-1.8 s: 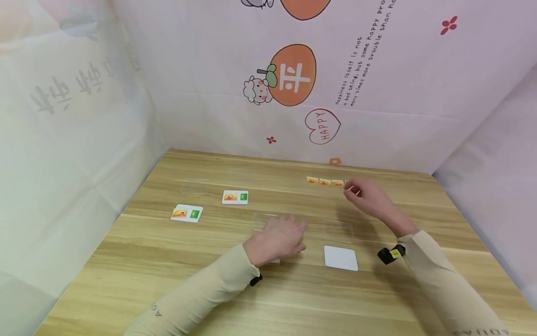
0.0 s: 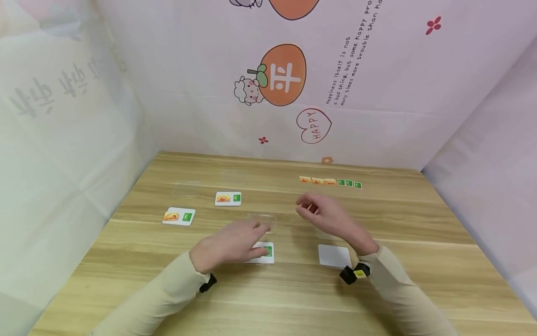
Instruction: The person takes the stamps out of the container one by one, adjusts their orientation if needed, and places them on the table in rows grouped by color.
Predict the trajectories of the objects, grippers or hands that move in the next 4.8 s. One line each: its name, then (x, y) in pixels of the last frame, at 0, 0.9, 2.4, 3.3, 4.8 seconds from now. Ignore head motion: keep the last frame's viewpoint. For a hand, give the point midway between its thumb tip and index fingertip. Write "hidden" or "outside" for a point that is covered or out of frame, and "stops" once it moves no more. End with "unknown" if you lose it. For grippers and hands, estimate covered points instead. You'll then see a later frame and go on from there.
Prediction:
left hand: (274, 241) (258, 248) (253, 255) stops
right hand: (302, 209) (282, 226) (263, 251) (265, 250) (268, 245)

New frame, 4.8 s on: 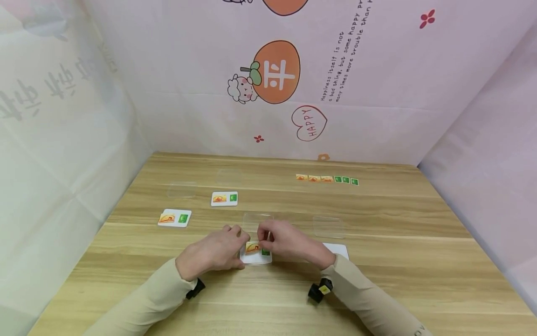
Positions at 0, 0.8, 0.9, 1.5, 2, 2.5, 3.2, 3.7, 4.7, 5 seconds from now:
orange-yellow stamp: (253, 248) (253, 245) (254, 244) (255, 240) (259, 233) (268, 220) (274, 210) (278, 206) (280, 196) (279, 195)
right hand: (265, 245) (265, 244) (265, 243) (268, 237) (273, 231) (280, 219) (286, 208) (289, 204) (290, 194) (290, 192)

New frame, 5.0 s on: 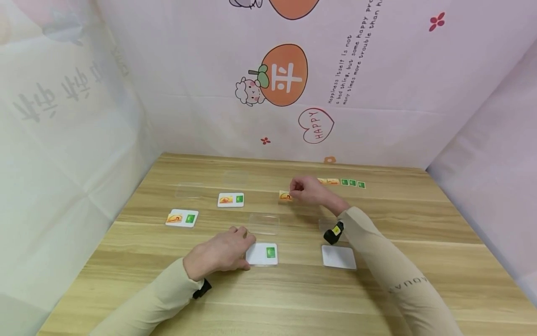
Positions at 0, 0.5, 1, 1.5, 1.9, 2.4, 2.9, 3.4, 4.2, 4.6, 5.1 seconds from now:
orange-yellow stamp: (285, 197) (286, 193) (286, 189) (288, 187) (288, 184) (289, 181) (291, 181) stops
right hand: (296, 193) (296, 190) (296, 186) (298, 185) (298, 182) (300, 179) (301, 178) stops

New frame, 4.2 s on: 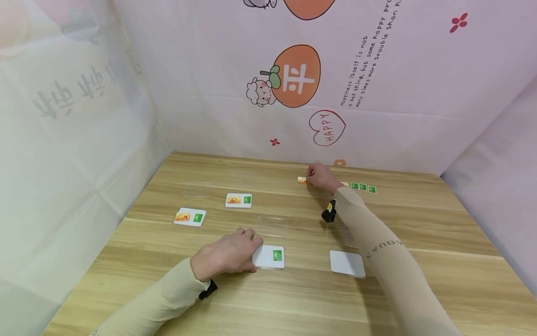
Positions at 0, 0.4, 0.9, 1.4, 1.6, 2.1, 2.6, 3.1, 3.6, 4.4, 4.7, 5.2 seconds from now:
right hand: (314, 179) (313, 179) (313, 179) (315, 180) (315, 180) (314, 181) (312, 184) (309, 188) (308, 192) (305, 201) (304, 204) (302, 211)

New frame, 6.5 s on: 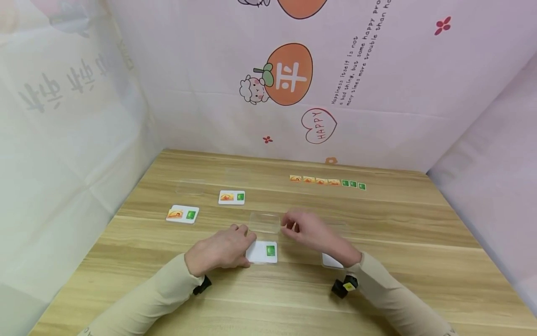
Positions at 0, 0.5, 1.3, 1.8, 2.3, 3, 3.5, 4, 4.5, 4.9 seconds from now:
green stamp: (271, 250) (271, 250) (271, 250) (271, 250) (271, 250) (271, 250) (271, 251) (270, 250) (274, 244) (279, 240)
right hand: (287, 230) (284, 236) (280, 244) (278, 247) (276, 251) (276, 252) (277, 251) (277, 250) (281, 243) (286, 238)

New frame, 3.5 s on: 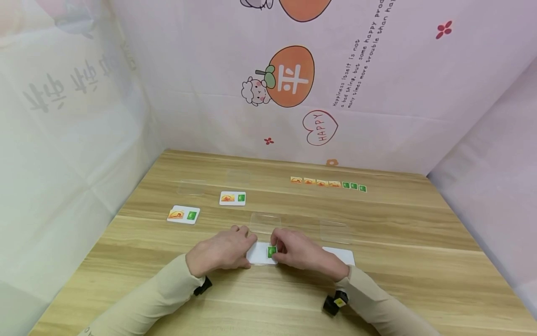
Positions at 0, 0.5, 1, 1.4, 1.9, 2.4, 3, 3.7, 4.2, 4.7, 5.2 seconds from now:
green stamp: (272, 252) (271, 251) (274, 245) (279, 241) (288, 235) (299, 232) (310, 227) (320, 222) (329, 217) (335, 213) (345, 209)
right hand: (278, 253) (278, 251) (282, 244) (287, 239) (295, 233) (306, 229) (317, 225) (328, 220) (336, 214) (343, 210) (353, 206)

